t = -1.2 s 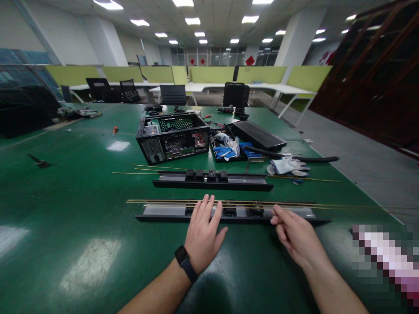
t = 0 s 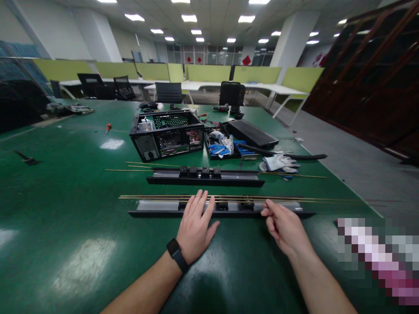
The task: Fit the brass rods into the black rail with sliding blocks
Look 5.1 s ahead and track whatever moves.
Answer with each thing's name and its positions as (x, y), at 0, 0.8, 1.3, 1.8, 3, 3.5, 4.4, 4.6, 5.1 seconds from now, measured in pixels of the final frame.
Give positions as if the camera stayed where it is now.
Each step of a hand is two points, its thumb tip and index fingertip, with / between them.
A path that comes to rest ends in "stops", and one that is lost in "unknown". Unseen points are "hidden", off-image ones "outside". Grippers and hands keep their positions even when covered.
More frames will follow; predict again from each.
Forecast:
thin brass rod: (225, 200) (224, 201) (226, 199) (229, 201) (239, 201) (233, 201) (233, 201) (228, 201) (239, 201)
right hand: (267, 199)/(265, 205) (268, 198)/(264, 205) (267, 196)/(264, 204) (269, 199)/(266, 205) (274, 198)/(272, 203) (267, 199)/(265, 206) (267, 200)/(266, 205) (262, 200)/(259, 206) (275, 199)/(276, 204)

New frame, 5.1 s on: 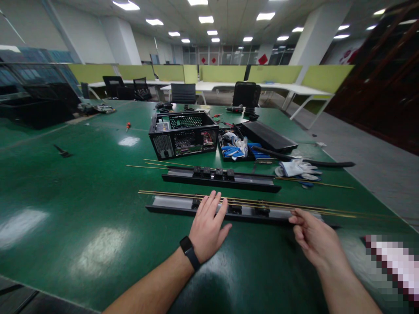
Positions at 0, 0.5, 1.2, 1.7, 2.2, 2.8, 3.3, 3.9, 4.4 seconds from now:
thin brass rod: (253, 206) (251, 206) (242, 205) (250, 205) (260, 206) (257, 207) (240, 205) (251, 207) (255, 206)
right hand: (295, 207)/(294, 212) (292, 207)/(291, 212) (284, 206)/(284, 213) (292, 206)/(292, 211) (304, 204)/(304, 213) (297, 205)/(297, 212) (278, 206)/(274, 213) (293, 208)/(292, 212) (296, 209)/(296, 212)

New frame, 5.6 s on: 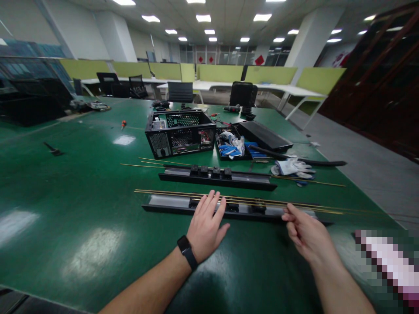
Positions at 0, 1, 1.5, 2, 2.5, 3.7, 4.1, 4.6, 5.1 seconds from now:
thin brass rod: (246, 204) (239, 203) (237, 203) (246, 204) (250, 204) (239, 203) (240, 202) stops
right hand: (287, 204)/(287, 209) (279, 204)/(278, 210) (278, 204)/(276, 210) (288, 206)/(287, 209) (295, 203)/(296, 210) (279, 204)/(276, 210) (279, 203)/(277, 209) (282, 203)/(281, 209) (284, 203)/(282, 210)

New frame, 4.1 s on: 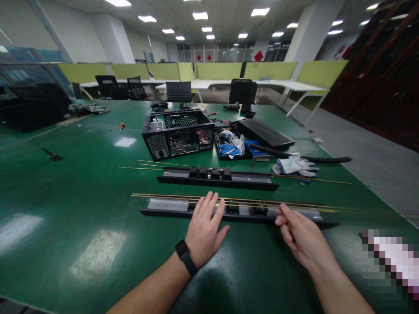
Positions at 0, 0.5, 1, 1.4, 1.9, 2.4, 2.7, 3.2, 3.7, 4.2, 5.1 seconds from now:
right hand: (281, 205)/(279, 212) (284, 205)/(284, 211) (287, 205)/(285, 212) (289, 206)/(289, 213) (289, 206)/(287, 211) (283, 206)/(277, 212) (285, 206)/(285, 216) (291, 209)/(289, 212) (286, 207)/(284, 213) (294, 208)/(292, 212) (280, 207)/(276, 213)

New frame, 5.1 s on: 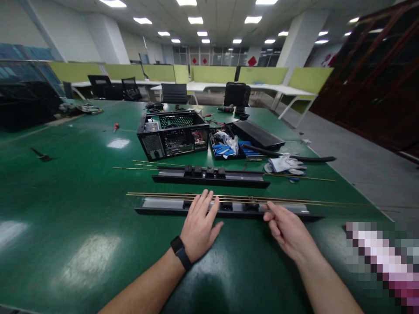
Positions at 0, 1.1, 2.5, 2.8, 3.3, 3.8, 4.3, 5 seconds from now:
right hand: (269, 201)/(266, 207) (276, 200)/(274, 206) (269, 201)/(267, 206) (269, 201)/(267, 207) (273, 200)/(272, 207) (273, 200)/(273, 207) (278, 200)/(277, 206) (270, 200)/(268, 208)

